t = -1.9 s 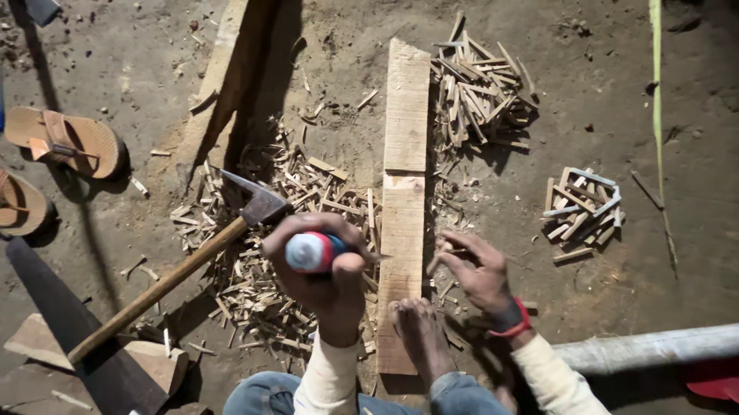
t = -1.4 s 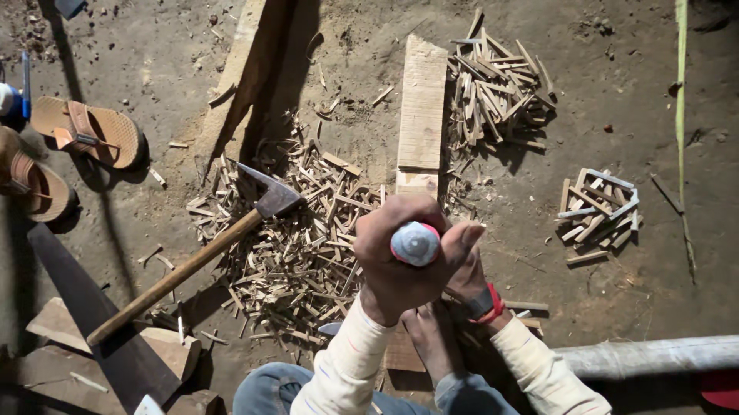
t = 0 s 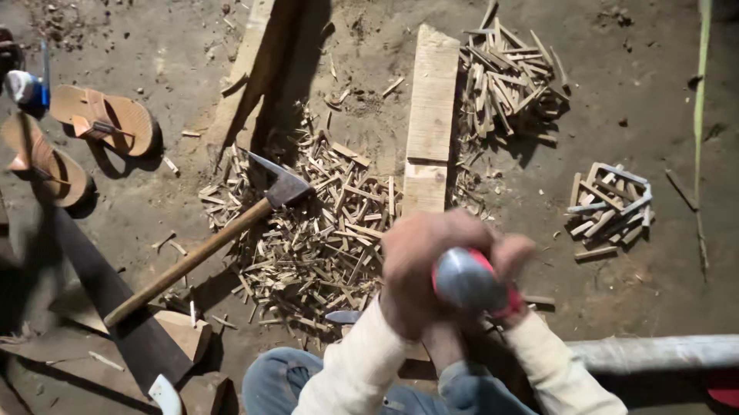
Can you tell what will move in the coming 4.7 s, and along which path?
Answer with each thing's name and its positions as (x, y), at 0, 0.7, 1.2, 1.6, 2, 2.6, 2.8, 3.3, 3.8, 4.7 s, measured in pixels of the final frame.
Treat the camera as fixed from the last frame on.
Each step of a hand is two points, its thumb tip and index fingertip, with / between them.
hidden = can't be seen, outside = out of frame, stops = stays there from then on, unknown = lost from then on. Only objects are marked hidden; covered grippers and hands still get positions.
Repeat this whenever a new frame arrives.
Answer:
chisel with red and blue handle: (468, 280) (335, 223) (396, 217) (420, 205) (426, 204) (423, 194) (441, 208) (439, 207) (398, 240) (335, 243)
small wooden stick: hidden hidden hidden hidden hidden hidden hidden hidden (518, 202) (591, 191)
left hand: (505, 243)/(474, 236) (362, 208)/(338, 201) (449, 205)/(405, 187) (480, 194)/(430, 177) (488, 196)/(438, 175) (483, 181)/(434, 168) (505, 197)/(454, 176) (494, 196)/(453, 177) (436, 223)/(411, 218) (372, 218)/(331, 203)
right hand: (451, 255)/(462, 228) (436, 233)/(435, 213) (446, 228)/(451, 216) (450, 237)/(450, 230) (447, 244)/(447, 228) (442, 246)/(442, 233) (440, 246)/(440, 231) (437, 243)/(440, 224) (537, 195)/(547, 185) (452, 259)/(455, 237)

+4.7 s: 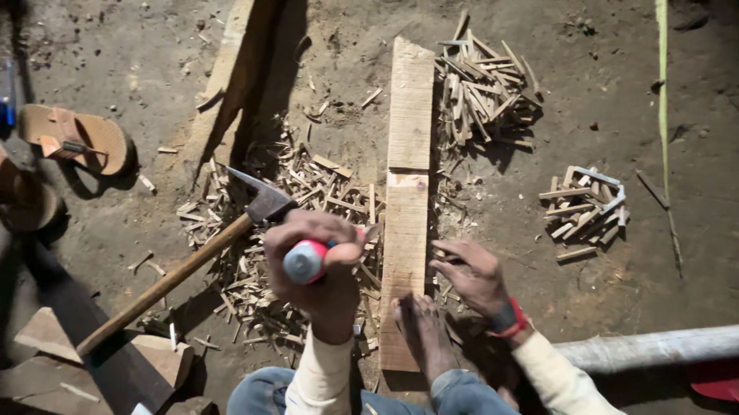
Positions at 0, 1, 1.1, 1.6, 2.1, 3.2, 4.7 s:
chisel with red and blue handle: (316, 257) (413, 249) (412, 251) (416, 257) (396, 244) (396, 195) (388, 231)
small wooden stick: (443, 255) hidden hidden hidden hidden hidden (428, 233)
left hand: (353, 230)/(312, 217) (470, 260)/(435, 233) (469, 259)/(433, 235) (479, 268)/(442, 240) (433, 248)/(411, 222) (443, 185)/(406, 168) (426, 227)/(398, 212)
right hand: (438, 265)/(440, 244) (413, 272)/(415, 264) (411, 272)/(413, 264) (414, 288)/(417, 281) (409, 255)/(410, 247) (429, 239)/(428, 228) (425, 232)/(429, 223)

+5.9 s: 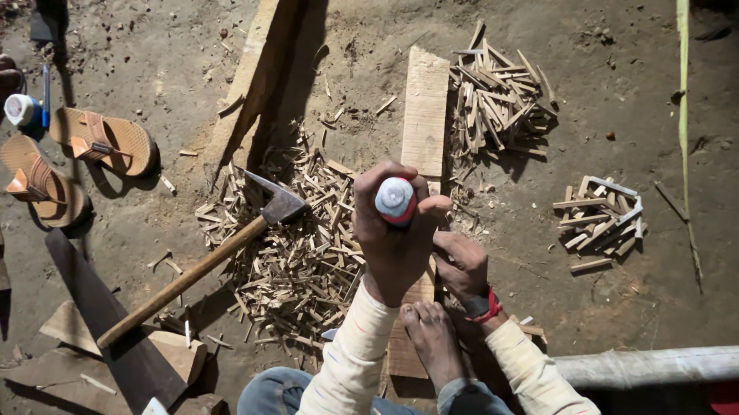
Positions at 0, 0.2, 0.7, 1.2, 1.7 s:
chisel with red and blue handle: (396, 202) (396, 201) (422, 218) (405, 236) (355, 266)
left hand: (440, 194)/(407, 173) (440, 194)/(407, 172) (479, 215)/(431, 185) (443, 234)/(409, 218) (367, 265)/(344, 248)
right hand: (434, 251)/(433, 236) (432, 252)/(431, 238) (427, 261)/(434, 250) (436, 245)/(437, 236) (562, 258)/(585, 239)

